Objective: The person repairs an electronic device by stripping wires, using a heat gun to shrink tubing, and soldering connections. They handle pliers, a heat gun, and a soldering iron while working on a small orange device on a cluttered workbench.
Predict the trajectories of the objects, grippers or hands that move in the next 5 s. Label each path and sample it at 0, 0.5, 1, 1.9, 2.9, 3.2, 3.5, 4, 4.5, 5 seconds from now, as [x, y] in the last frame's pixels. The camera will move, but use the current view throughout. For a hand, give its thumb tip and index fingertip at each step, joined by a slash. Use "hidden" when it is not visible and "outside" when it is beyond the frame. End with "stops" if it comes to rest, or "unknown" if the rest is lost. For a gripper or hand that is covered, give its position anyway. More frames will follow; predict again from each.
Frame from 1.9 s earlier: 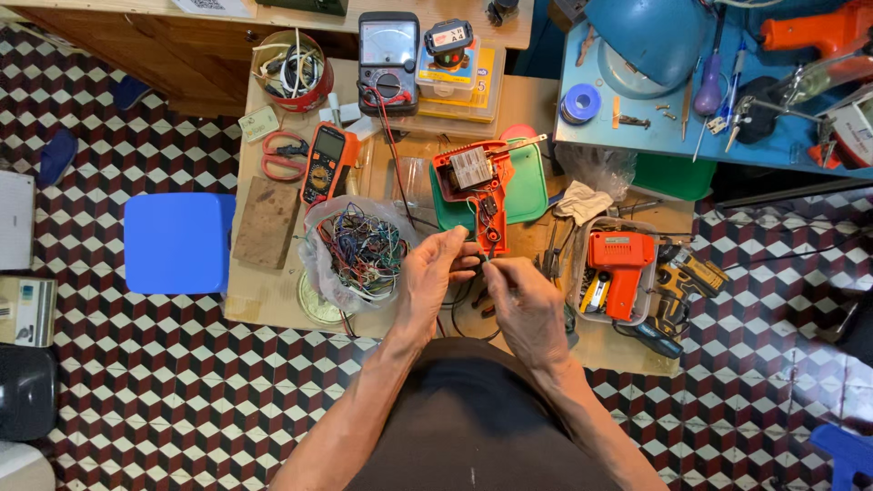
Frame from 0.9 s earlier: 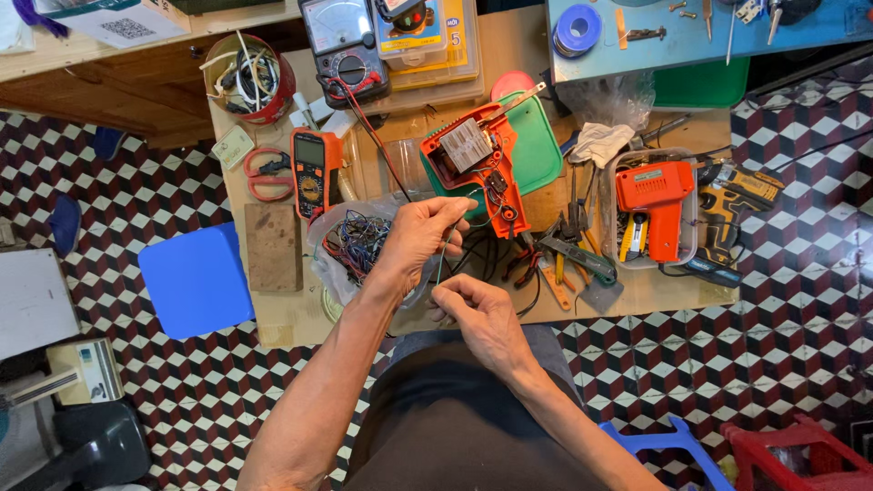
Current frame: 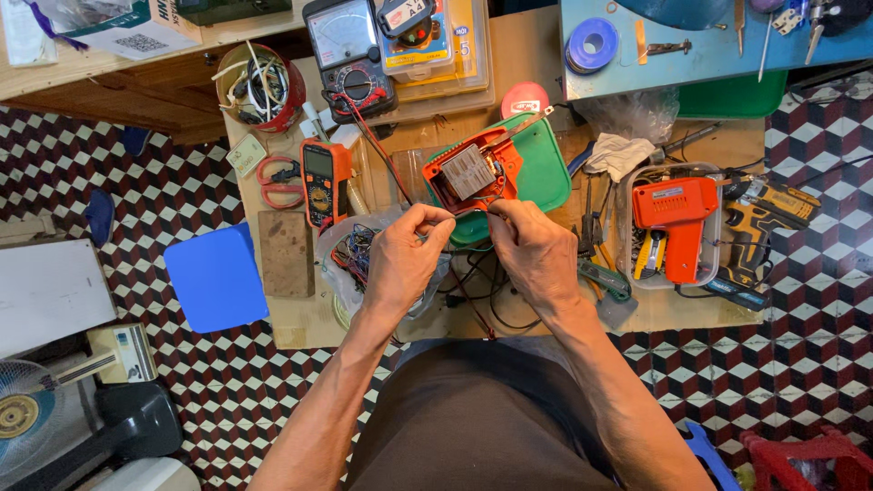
left hand: [450, 225]/[447, 219] [451, 225]/[445, 203] [454, 221]/[452, 207] [449, 216]/[449, 215] [446, 215]/[448, 215] [453, 224]/[450, 211] [456, 222]/[457, 211] [468, 222]/[472, 210] [474, 225]/[473, 214] [450, 226]/[445, 213]

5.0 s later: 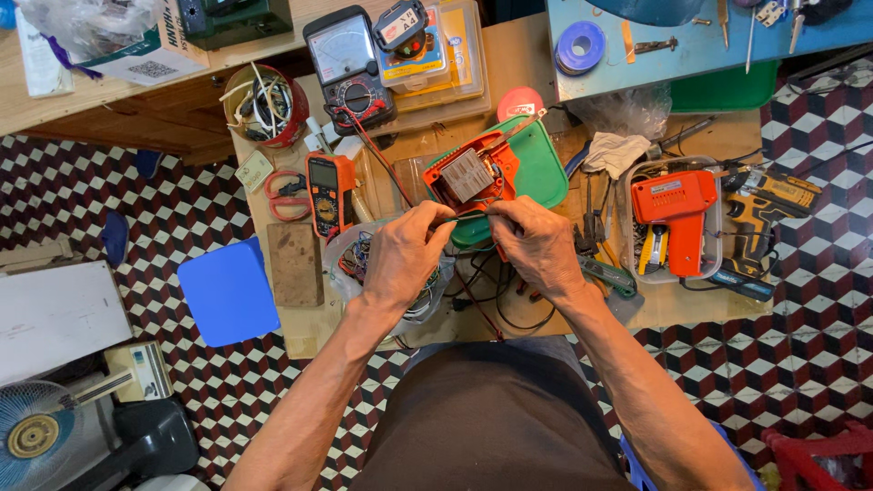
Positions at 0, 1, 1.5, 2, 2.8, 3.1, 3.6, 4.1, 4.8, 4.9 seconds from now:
opened orange soldering gun: [479, 179] [507, 182] [531, 215] stops
thin green wire: [461, 217] [481, 206] [479, 204] hidden hidden hidden hidden hidden hidden hidden
left hand: [452, 227]/[447, 215] [476, 212]/[474, 197] [482, 208]/[477, 178] [670, 239]/[667, 199] outside outside outside outside outside outside
right hand: [491, 220]/[491, 208] [509, 219]/[514, 209] [551, 229]/[563, 200] [731, 297]/[757, 246] outside outside outside outside outside outside

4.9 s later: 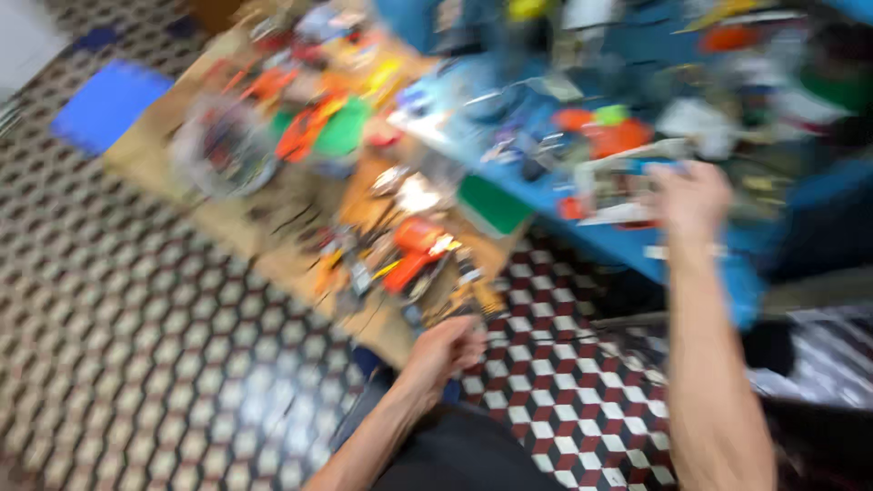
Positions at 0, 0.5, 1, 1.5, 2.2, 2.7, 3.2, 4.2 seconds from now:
blue lighter: [655, 166] [365, 290] [204, 223] [204, 13] [297, 31] [113, 98] [64, 113] [165, 115]
small pale green card: outside outside outside outside hidden hidden outside [137, 91]
left hand: [466, 319]/[480, 325] [344, 276]/[347, 274] [139, 222]/[135, 193] [153, 207]/[158, 207] [173, 163]/[176, 171] [95, 99]/[127, 113] outside [148, 95]/[149, 92]
right hand: [655, 169]/[668, 166] [374, 272]/[362, 279] [215, 196]/[205, 217] [198, 29]/[215, 27] [292, 38]/[308, 24] [109, 107]/[120, 87] [48, 121]/[78, 117] [184, 105]/[200, 109]

